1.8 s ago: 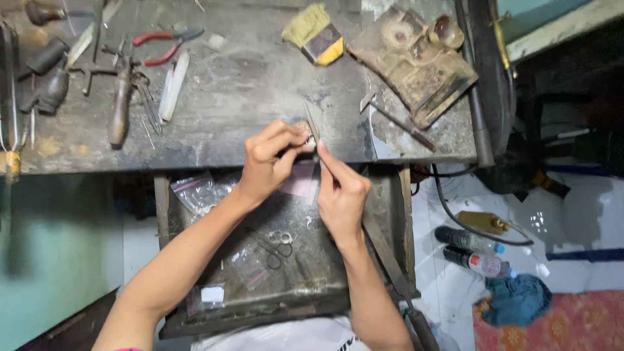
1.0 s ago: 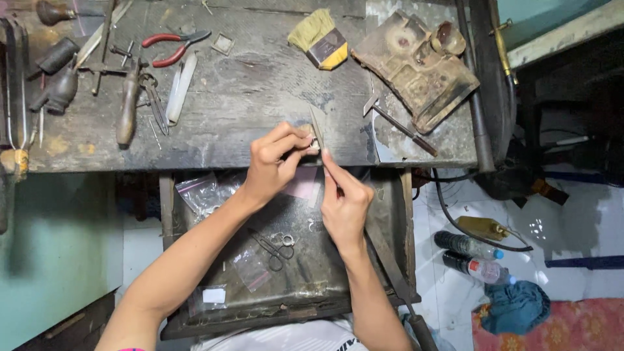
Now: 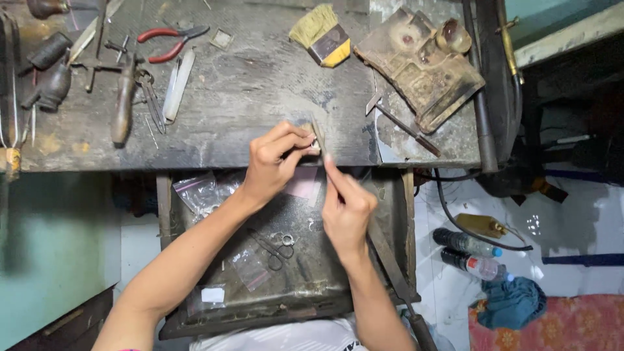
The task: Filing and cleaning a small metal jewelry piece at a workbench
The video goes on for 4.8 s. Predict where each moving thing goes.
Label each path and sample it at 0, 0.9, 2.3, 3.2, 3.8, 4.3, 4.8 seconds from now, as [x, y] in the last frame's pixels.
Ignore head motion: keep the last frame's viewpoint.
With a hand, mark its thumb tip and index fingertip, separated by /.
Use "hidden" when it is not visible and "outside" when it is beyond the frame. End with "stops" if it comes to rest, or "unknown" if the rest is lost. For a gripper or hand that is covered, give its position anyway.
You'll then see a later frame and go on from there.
needle file with red handle: [327, 158] [327, 162] [346, 154] [337, 170] [333, 171] [325, 167] [326, 173]
right hand: [333, 179]/[326, 162] [332, 184]/[326, 167] [349, 175]/[353, 154] [341, 188]/[343, 168] [339, 188]/[338, 169] [327, 180]/[325, 163] [330, 191]/[325, 175]

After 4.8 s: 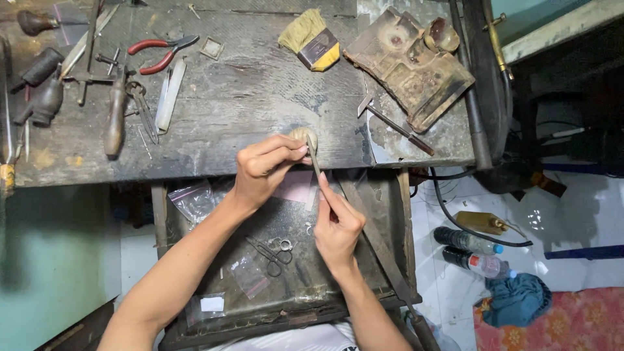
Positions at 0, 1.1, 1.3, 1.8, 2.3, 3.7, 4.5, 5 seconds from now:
needle file with red handle: [320, 176] [318, 169] [318, 169] [316, 156] [321, 177] [316, 155] [319, 171] [317, 154]
right hand: [324, 195]/[318, 179] [321, 186]/[315, 172] [319, 184]/[315, 169] [321, 174]/[318, 159] [322, 193]/[319, 177] [322, 172]/[318, 157] [322, 191]/[319, 175] [318, 171]/[315, 155]

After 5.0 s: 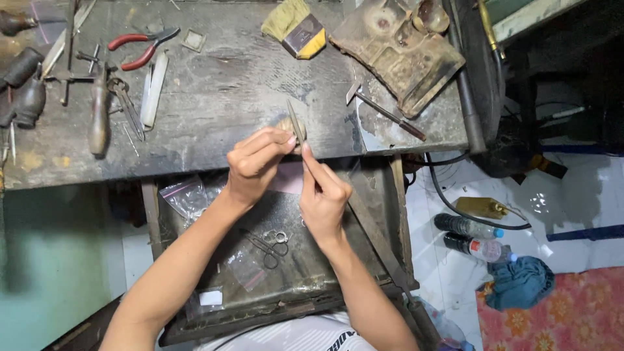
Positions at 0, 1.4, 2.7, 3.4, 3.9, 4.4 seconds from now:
needle file with red handle: [303, 144] [306, 150] [307, 148] [309, 168] [307, 153] [307, 161]
right hand: [306, 162]/[301, 145] [308, 164]/[303, 149] [311, 168]/[306, 152] [311, 184]/[308, 169] [309, 172]/[306, 157] [310, 178]/[305, 164]

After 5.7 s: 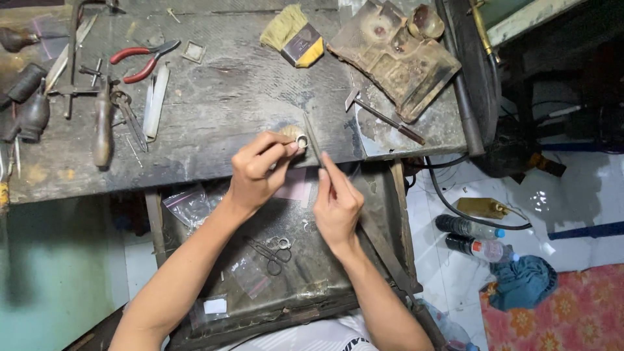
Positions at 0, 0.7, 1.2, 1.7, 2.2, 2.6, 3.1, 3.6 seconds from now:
small silver ring: [301, 142] [287, 159] [268, 194] [272, 196] [286, 197] [293, 198] hidden hidden
needle file with red handle: [320, 157] [313, 135] stops
wide brush with yellow base: [293, 37] [293, 37] [290, 30] [356, 149] [304, 202] [326, 204] [376, 202] [367, 195]
left hand: [294, 147]/[293, 154] [284, 172]/[281, 159] [267, 204]/[268, 195] [278, 204]/[276, 203] [276, 205]/[272, 202] [289, 207]/[290, 187] [337, 210]/[340, 203] [330, 214]/[332, 212]
right hand: [325, 171]/[322, 153] [312, 58]/[316, 33] [290, 58]/[306, 7] [356, 163]/[391, 151] [325, 213]/[331, 193] [338, 216]/[354, 196] [383, 212]/[411, 197] [378, 205]/[396, 187]

